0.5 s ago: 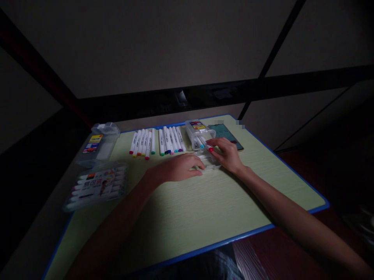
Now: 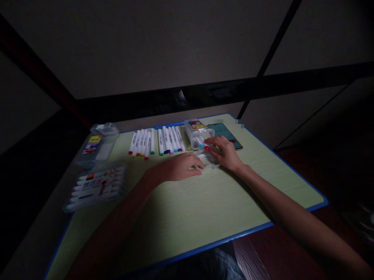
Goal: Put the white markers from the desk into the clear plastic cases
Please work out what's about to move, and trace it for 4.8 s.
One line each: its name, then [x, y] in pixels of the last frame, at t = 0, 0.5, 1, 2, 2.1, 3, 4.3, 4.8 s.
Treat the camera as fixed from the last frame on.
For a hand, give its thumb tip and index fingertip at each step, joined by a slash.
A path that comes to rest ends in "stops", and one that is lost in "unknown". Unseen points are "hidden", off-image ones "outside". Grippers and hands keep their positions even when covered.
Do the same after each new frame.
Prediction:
left hand: [200, 173]/[204, 171] [201, 173]/[205, 172] [200, 174]/[205, 172] [200, 174]/[205, 172] [200, 174]/[205, 171] [200, 174]/[204, 172] [155, 141]/[156, 145] [151, 144]/[154, 144]
right hand: [209, 149]/[204, 144] [210, 149]/[200, 144] [211, 150]/[202, 142] [211, 150]/[202, 140] [211, 151]/[201, 140] [209, 150]/[202, 138] [183, 196]/[196, 191] [177, 204]/[191, 199]

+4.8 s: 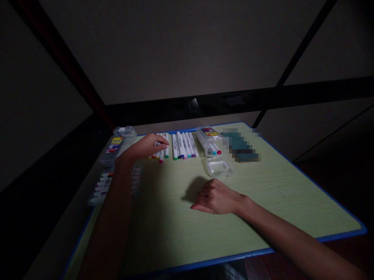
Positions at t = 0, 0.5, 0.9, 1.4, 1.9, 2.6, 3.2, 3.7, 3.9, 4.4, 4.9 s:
white marker with orange cap: hidden [157, 141] [158, 143] [161, 145] [161, 147] [160, 144] stops
white marker with dark red cap: hidden [150, 141] [152, 142] [155, 143] [154, 146] [154, 148] hidden hidden hidden hidden hidden
white marker with amber cap: hidden [154, 140] [155, 142] [158, 144] [157, 148] stops
white marker with pink cap: [162, 153] [162, 149] [164, 150] [169, 151] stops
left hand: [168, 147]/[169, 148] [162, 148]/[155, 141] [165, 152]/[158, 143] [168, 153]/[162, 145] [159, 153]/[159, 145] [150, 150]/[157, 147] [162, 153]/[163, 155] [165, 151]/[164, 151] stops

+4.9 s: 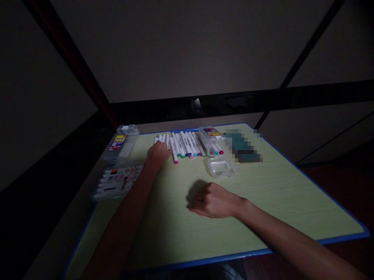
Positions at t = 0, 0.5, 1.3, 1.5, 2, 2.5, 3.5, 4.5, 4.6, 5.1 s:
white marker with yellow cap: [168, 143] [163, 136] [188, 133] [200, 140] [202, 146] [201, 141] [208, 153] [214, 154] [218, 154] [229, 152]
left hand: [168, 149]/[164, 149] [160, 141]/[157, 149] [190, 136]/[191, 138] [200, 140]/[200, 142] [215, 147]/[214, 149] [217, 146]/[215, 149] [208, 148]/[211, 151] [212, 148]/[217, 162] [213, 148]/[213, 166] [211, 154]/[209, 160]
right hand: [190, 209]/[199, 208] [190, 209]/[200, 208] [195, 189]/[205, 196] [207, 173]/[216, 185] [214, 159]/[220, 153] [219, 155]/[222, 154] [214, 160]/[217, 155] [218, 161]/[217, 154] [221, 159]/[222, 153] [235, 154]/[238, 149]

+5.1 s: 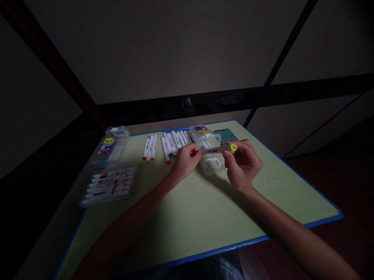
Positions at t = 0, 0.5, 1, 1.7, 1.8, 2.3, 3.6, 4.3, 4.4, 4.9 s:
white marker with yellow cap: [218, 149] [225, 145] [222, 140] [215, 142] [215, 143] [213, 145] stops
left hand: [201, 153]/[200, 158] [209, 167]/[203, 176] stops
right hand: [223, 151]/[225, 146] [228, 147]/[231, 143] [224, 142]/[225, 138] [217, 150]/[217, 144] [217, 150]/[216, 145] [216, 153]/[214, 149] [217, 152]/[211, 145] [220, 151]/[213, 145] stops

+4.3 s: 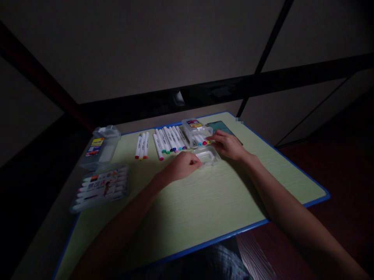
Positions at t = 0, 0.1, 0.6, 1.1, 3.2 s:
right hand: [213, 144]/[206, 139] [213, 144]/[206, 139] [213, 144]/[205, 140] [216, 144]/[206, 140] [187, 195]/[194, 194]

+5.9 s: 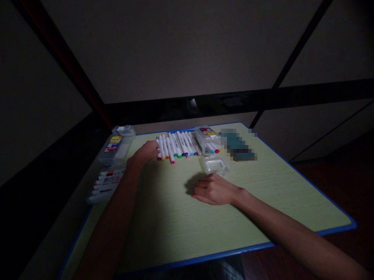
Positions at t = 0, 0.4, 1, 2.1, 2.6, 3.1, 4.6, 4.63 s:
white marker with orange cap: [165, 146] [165, 146] [165, 146] [164, 147] [164, 148] [163, 148] [176, 143] [176, 143]
white marker with amber cap: [162, 148] [162, 147] hidden hidden hidden [158, 159] stops
left hand: [158, 151]/[160, 155] [161, 149]/[163, 148] [162, 153]/[167, 151] [164, 157]/[167, 155] [164, 156]/[168, 156] [166, 155]/[168, 156] [180, 145]/[183, 144] [181, 146]/[184, 145]

